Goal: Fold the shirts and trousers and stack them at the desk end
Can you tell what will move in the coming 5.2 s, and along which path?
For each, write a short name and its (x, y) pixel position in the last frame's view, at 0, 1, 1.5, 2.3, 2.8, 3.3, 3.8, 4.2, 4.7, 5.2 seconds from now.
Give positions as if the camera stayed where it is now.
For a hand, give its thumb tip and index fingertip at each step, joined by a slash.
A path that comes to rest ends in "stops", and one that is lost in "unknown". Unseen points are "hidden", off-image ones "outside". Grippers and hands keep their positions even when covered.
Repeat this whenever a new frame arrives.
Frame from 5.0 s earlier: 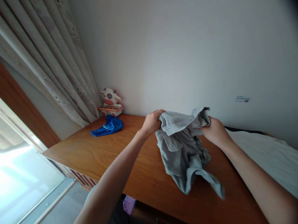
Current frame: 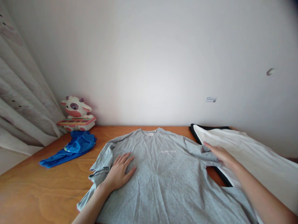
gray t-shirt: (163, 177) (163, 178) (172, 176) (158, 172) (154, 171) (154, 171) (148, 170) (148, 171) (151, 168) (151, 168)
left hand: (135, 168)/(134, 158) (168, 145)/(164, 146) (174, 119)/(178, 123) (175, 161)/(172, 152) (177, 164)/(173, 152) (142, 152)/(144, 148) (100, 159)/(94, 163) (87, 151)/(88, 147) (133, 143)/(132, 139) (112, 152)/(113, 147)
right hand: (202, 144)/(207, 148) (200, 166)/(196, 163) (210, 154)/(214, 156) (215, 143)/(216, 141) (182, 147)/(187, 142) (167, 145)/(170, 140) (165, 149)/(167, 145) stops

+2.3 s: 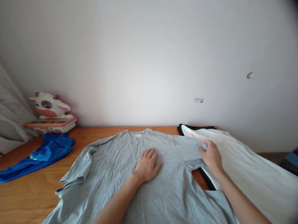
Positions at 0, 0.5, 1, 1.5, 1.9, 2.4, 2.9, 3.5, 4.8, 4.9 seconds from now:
gray t-shirt: (140, 180) (137, 178) (137, 178) (132, 176) (132, 178) (135, 174) (135, 174) (134, 178) (141, 177) (140, 176)
left hand: (161, 164)/(159, 154) (162, 168)/(159, 155) (125, 157)/(128, 152) (76, 167)/(67, 173) (58, 159)/(60, 154) (116, 147)/(117, 142) (91, 158)/(93, 152) (60, 168)/(51, 169) (104, 172)/(101, 158) (99, 173)/(99, 165)
right hand: (200, 144)/(201, 141) (169, 149)/(174, 143) (153, 147)/(157, 142) (152, 151)/(154, 147) (152, 151)/(153, 146) (151, 151)/(152, 147) (151, 152)/(152, 147) (151, 152)/(152, 148) (116, 164)/(121, 155) (116, 163)/(122, 155)

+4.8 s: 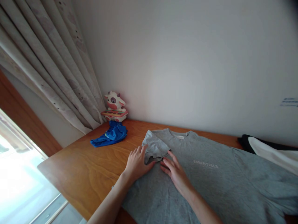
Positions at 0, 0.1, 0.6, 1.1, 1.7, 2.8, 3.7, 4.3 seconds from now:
left hand: (153, 161)/(150, 148) (150, 160)/(148, 153) (154, 171)/(153, 161) (136, 169)/(144, 163) (153, 140)/(155, 138) (156, 140)/(155, 134) (163, 145)/(161, 140) (166, 148)/(165, 141)
right hand: (166, 159)/(167, 151) (167, 157)/(168, 151) (164, 145)/(165, 144) (168, 147)/(169, 144) (165, 147)/(164, 144) (150, 165)/(147, 170) (176, 150)/(173, 147) (169, 153)/(168, 151)

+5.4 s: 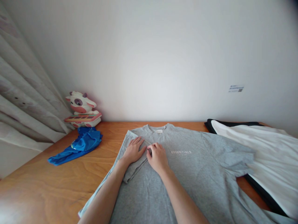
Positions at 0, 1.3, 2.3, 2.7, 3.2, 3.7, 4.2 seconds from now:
left hand: (145, 147)/(144, 140) (138, 145)/(143, 136) (138, 155)/(145, 147) (139, 155)/(145, 147) (141, 154)/(146, 147) stops
right hand: (148, 151)/(147, 149) (149, 151)/(148, 149) (149, 150)/(147, 150) (149, 150)/(147, 150) (149, 151)/(147, 150) (162, 146)/(161, 144) (233, 151)/(239, 152)

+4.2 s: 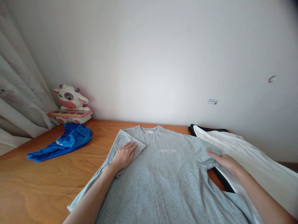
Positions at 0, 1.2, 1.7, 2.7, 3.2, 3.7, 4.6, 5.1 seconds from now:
gray t-shirt: (156, 175) (153, 175) (156, 174) (154, 173) (151, 166) (150, 166) (151, 173) (151, 173)
left hand: (133, 151)/(137, 146) (133, 151)/(137, 146) (157, 147)/(154, 147) (154, 147)/(155, 141) (175, 135)/(175, 136) (179, 138)/(177, 132) (182, 150)/(181, 146) (134, 152)/(136, 149)
right hand: (207, 150)/(212, 151) (190, 178)/(177, 164) (189, 169)/(186, 168) (187, 171)/(184, 172) (189, 171)/(184, 172) (185, 172)/(182, 162) (188, 169)/(185, 158) (187, 168)/(182, 159)

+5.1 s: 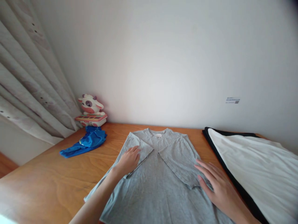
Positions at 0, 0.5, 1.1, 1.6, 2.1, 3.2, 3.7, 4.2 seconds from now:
gray t-shirt: (158, 177) (158, 177) (158, 177) (160, 179) (167, 161) (166, 154) (165, 157) (166, 158)
left hand: (141, 155)/(143, 152) (146, 158)/(145, 150) (116, 162)/(112, 166) (101, 193)/(101, 189) (109, 144)/(110, 145) (170, 178)/(169, 171) (137, 171)/(130, 170) (124, 161)/(120, 161)
right hand: (197, 177)/(191, 166) (159, 159)/(159, 149) (182, 165)/(182, 162) unknown

